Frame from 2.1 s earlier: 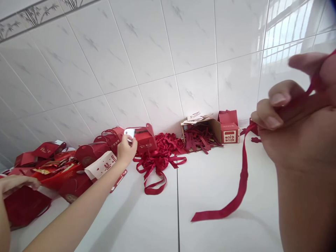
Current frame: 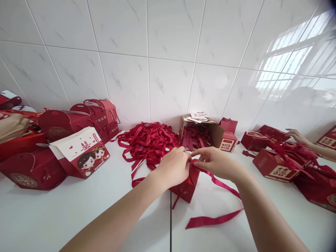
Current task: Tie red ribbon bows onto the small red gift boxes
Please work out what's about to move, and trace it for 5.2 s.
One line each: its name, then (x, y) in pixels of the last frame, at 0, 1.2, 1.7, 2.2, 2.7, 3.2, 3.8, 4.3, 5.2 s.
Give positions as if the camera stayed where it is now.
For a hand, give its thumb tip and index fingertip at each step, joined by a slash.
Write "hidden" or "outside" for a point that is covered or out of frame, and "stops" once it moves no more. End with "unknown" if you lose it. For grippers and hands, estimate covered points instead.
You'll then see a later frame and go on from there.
small red gift box with cord handles: (186, 183) (184, 182) (183, 180) (182, 179) (187, 183) (189, 186) (189, 181) (189, 179) (186, 174)
red satin ribbon: (228, 189) (225, 191) (211, 188) (204, 174) (216, 198) (217, 203) (209, 177) (212, 187) (200, 165)
left hand: (187, 161)/(191, 165) (188, 160)/(192, 164) (184, 159)/(180, 157) (173, 159)/(172, 157) (180, 161)/(179, 159) (179, 157)/(174, 164) (152, 117)/(152, 118) (185, 167)/(177, 163) (167, 161)/(166, 159)
right hand: (196, 163)/(188, 158) (196, 160)/(190, 156) (210, 143)/(205, 145) (259, 133)/(247, 137) (184, 161)/(189, 167) (181, 160)/(186, 168) (212, 163)/(212, 165) (196, 170)/(198, 161) (209, 160)/(212, 162)

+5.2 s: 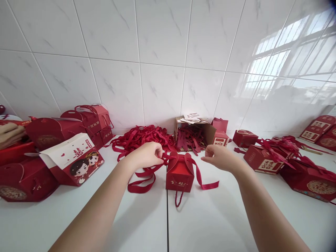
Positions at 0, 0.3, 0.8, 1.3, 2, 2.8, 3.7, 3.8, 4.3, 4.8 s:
small red gift box with cord handles: (180, 174) (180, 174) (180, 174) (181, 178) (181, 196) (183, 205) stops
red satin ribbon: (193, 164) (194, 165) (190, 153) (197, 153) (200, 166) (198, 149) (185, 179) (186, 180) (186, 184) (185, 188)
left hand: (162, 162)/(161, 161) (158, 186)/(165, 180) (171, 133)/(174, 132) (166, 125)/(169, 124) (166, 120)/(176, 125) (197, 158)/(196, 166) (124, 172)/(117, 177) (117, 174)/(115, 176) (178, 191)/(173, 174) (170, 190)/(164, 190)
right hand: (202, 159)/(205, 161) (201, 185)/(193, 177) (199, 137)/(194, 133) (214, 127)/(212, 126) (234, 123)/(228, 122) (201, 143)/(189, 144) (231, 165)/(238, 177) (239, 171)/(236, 176) (199, 195)/(205, 186) (204, 196)/(208, 192)

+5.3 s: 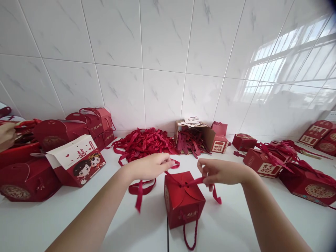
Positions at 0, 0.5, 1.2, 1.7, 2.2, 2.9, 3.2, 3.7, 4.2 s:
small red gift box with cord handles: (184, 200) (178, 199) (178, 167) (181, 168) (186, 181) (185, 201) (185, 196) (185, 190) (182, 191)
red satin ribbon: (186, 185) (182, 183) (183, 149) (187, 153) (191, 165) (190, 179) (187, 174) (187, 170) (185, 171)
left hand: (173, 163)/(166, 170) (170, 189)/(169, 199) (178, 148)/(181, 145) (179, 155)/(187, 156) (188, 167)/(192, 168) (186, 179)/(192, 185) (181, 176)/(187, 180) (187, 166)/(185, 175) (186, 166)/(178, 176)
right hand: (205, 183)/(205, 178) (203, 177)/(203, 184) (192, 149)/(187, 151) (189, 159)/(188, 163) (199, 174)/(201, 173) (199, 186)/(198, 186) (199, 178)/(201, 179) (197, 166)/(196, 167) (196, 169)/(198, 169)

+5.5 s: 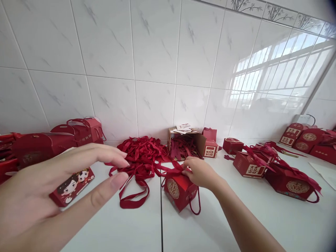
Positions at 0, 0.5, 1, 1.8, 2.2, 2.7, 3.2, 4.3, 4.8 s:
small red gift box with cord handles: (180, 189) (230, 157) (229, 167) stops
red satin ribbon: (174, 171) (226, 148) (230, 158) stops
right hand: (186, 171)/(183, 172) (229, 139)/(228, 141) (172, 171)/(173, 161) (173, 186)/(181, 175) (176, 199)/(185, 185) outside/(193, 219) outside/(180, 224) unknown

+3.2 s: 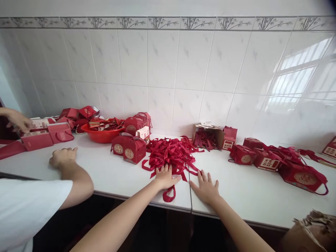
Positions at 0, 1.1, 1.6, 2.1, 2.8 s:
red satin ribbon: (193, 170) (193, 170) (197, 162) (198, 167) (194, 164)
left hand: (181, 175)/(170, 165) (168, 155)/(169, 152) (170, 147)/(169, 144) unknown

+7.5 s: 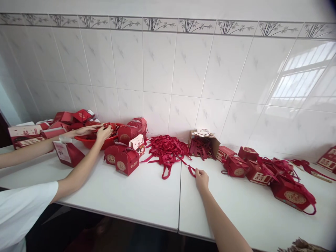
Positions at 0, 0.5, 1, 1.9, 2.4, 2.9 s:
left hand: (112, 125)/(116, 132) (117, 131)/(119, 136) (117, 129)/(118, 137) (177, 164)/(175, 158) stops

